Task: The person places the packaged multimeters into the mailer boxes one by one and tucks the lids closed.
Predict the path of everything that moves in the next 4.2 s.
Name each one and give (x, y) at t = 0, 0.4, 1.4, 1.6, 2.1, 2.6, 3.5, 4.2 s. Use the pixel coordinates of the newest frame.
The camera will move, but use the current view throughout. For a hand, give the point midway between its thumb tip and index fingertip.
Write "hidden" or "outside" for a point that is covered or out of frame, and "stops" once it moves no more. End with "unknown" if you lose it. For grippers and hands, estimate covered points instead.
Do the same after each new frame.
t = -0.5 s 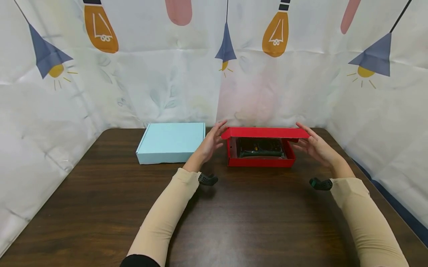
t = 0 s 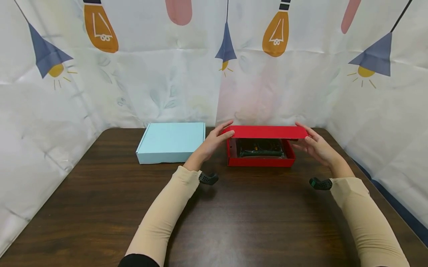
left hand: (227, 127) (228, 132) (226, 139) (226, 140) (226, 146) (227, 150) (232, 149) (233, 150)
right hand: (294, 129) (293, 131) (285, 139) (284, 140) (283, 144) (280, 148) (274, 149) (267, 149)

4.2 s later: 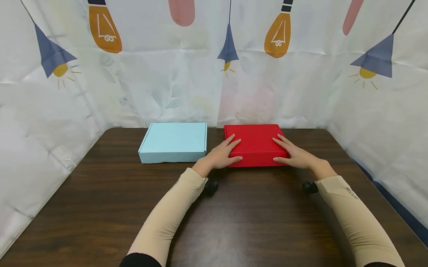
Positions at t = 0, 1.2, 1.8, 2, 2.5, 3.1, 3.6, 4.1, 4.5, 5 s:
right hand: (269, 149) (267, 150) (270, 150) (276, 152) (288, 154) (287, 160) (288, 159) (288, 159) (288, 157) (286, 155)

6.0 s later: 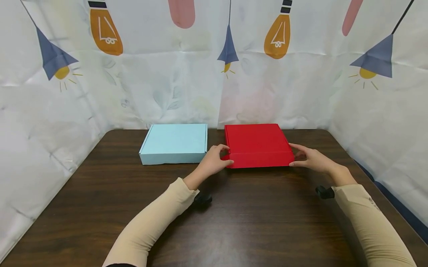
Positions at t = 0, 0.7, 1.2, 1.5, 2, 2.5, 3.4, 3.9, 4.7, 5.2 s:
left hand: (224, 156) (224, 162) (223, 159) (223, 160) (222, 158) (221, 156) (228, 151) stops
right hand: (285, 156) (283, 157) (282, 156) (282, 156) (283, 156) (281, 155) (276, 152) (275, 151) stops

